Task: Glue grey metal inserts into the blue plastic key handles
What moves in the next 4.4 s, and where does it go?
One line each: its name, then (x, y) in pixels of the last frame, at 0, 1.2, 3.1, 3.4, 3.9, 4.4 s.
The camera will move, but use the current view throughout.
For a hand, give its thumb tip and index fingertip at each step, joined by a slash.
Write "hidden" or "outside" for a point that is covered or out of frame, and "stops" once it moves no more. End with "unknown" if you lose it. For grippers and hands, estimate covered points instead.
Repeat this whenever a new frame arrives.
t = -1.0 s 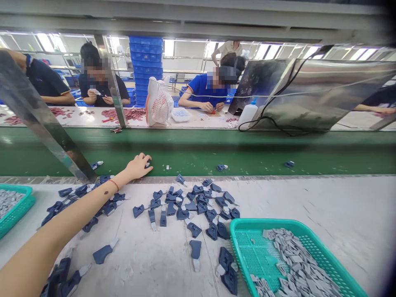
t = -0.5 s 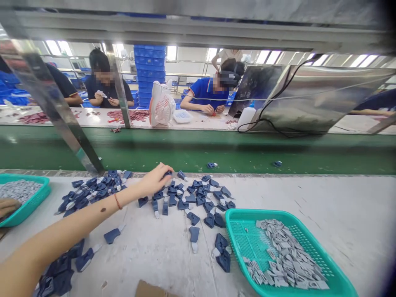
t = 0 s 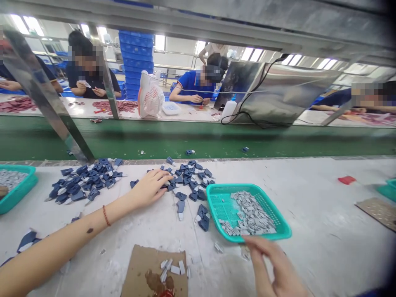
bunch of blue key handles: (155, 182) (117, 220) (110, 230) stops
blue key handle with grey tip: hidden hidden (138, 153) (132, 147) (141, 196) (126, 296)
small grey metal insert: hidden hidden (200, 283) (202, 285) (190, 289) outside
left hand: (167, 188)/(174, 178) (120, 235)/(128, 217) (144, 153)/(143, 148) (137, 151)/(136, 148) (138, 197)/(144, 186) (127, 289)/(132, 280)

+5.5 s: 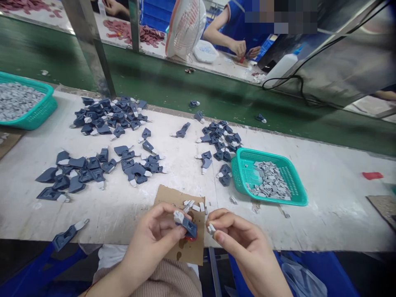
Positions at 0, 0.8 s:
small grey metal insert: (211, 229) (199, 229)
left hand: (187, 222)/(183, 218) (192, 227)/(191, 221)
right hand: (213, 227)/(213, 229) (203, 232)/(199, 232)

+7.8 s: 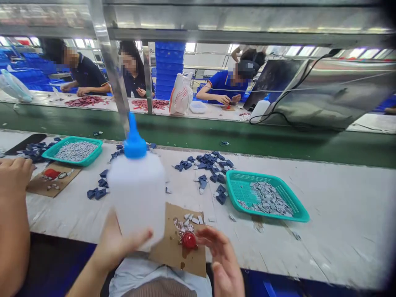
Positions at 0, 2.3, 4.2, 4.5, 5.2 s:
white glue bottle with blue nozzle: hidden outside (174, 134) (179, 139) (173, 141)
right hand: (215, 258)/(206, 230) outside/(152, 282) unknown

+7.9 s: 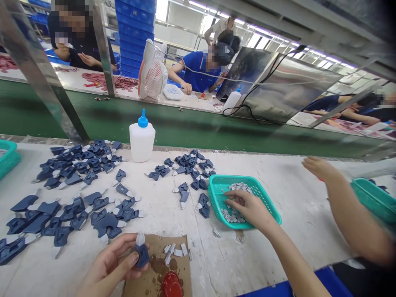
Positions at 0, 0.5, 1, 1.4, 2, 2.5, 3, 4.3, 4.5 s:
blue key handle with grey tip: (141, 253) (141, 254) (143, 257) (140, 264) (136, 282) (135, 290) (144, 284) (156, 272) (158, 274)
small grey metal insert: hidden hidden hidden (226, 201) (173, 294) (172, 291) (182, 277) (178, 274) (169, 281)
left hand: (140, 249)/(141, 239) (139, 249)/(140, 240) (141, 254)/(143, 245) (139, 261)/(140, 253) (137, 281)/(135, 273) (135, 285)/(136, 269) (144, 277)/(144, 261) (157, 273)/(159, 261) (159, 276)/(160, 261)
right hand: (228, 198)/(224, 197) (228, 201)/(227, 203) (229, 202)/(227, 202) (227, 204)/(225, 203) (181, 292)/outside (176, 290)/outside (181, 278)/(182, 275) (178, 275)/(178, 275) (171, 280)/(169, 288)

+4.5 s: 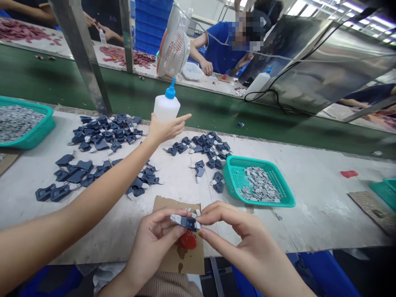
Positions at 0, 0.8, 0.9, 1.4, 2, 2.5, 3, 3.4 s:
blue key handle with grey tip: (186, 222) (184, 225) (184, 225) (185, 221) (185, 213) (181, 176) (162, 112) hidden
small grey metal insert: (198, 225) (191, 225) (191, 225) (192, 222) (192, 212) hidden hidden hidden
left hand: (187, 223)/(188, 213) (187, 226)/(189, 215) (188, 227)/(188, 216) (187, 220)/(187, 210) (189, 207)/(188, 201) (184, 170)/(182, 165) (165, 109)/(162, 111) (177, 111)/(174, 108)
right hand: (201, 225)/(199, 230) (196, 226)/(190, 230) (196, 226)/(190, 229) (217, 239)/(205, 210) (222, 240)/(210, 197) (233, 197)/(219, 178) (256, 173)/(253, 175) (254, 174)/(249, 176)

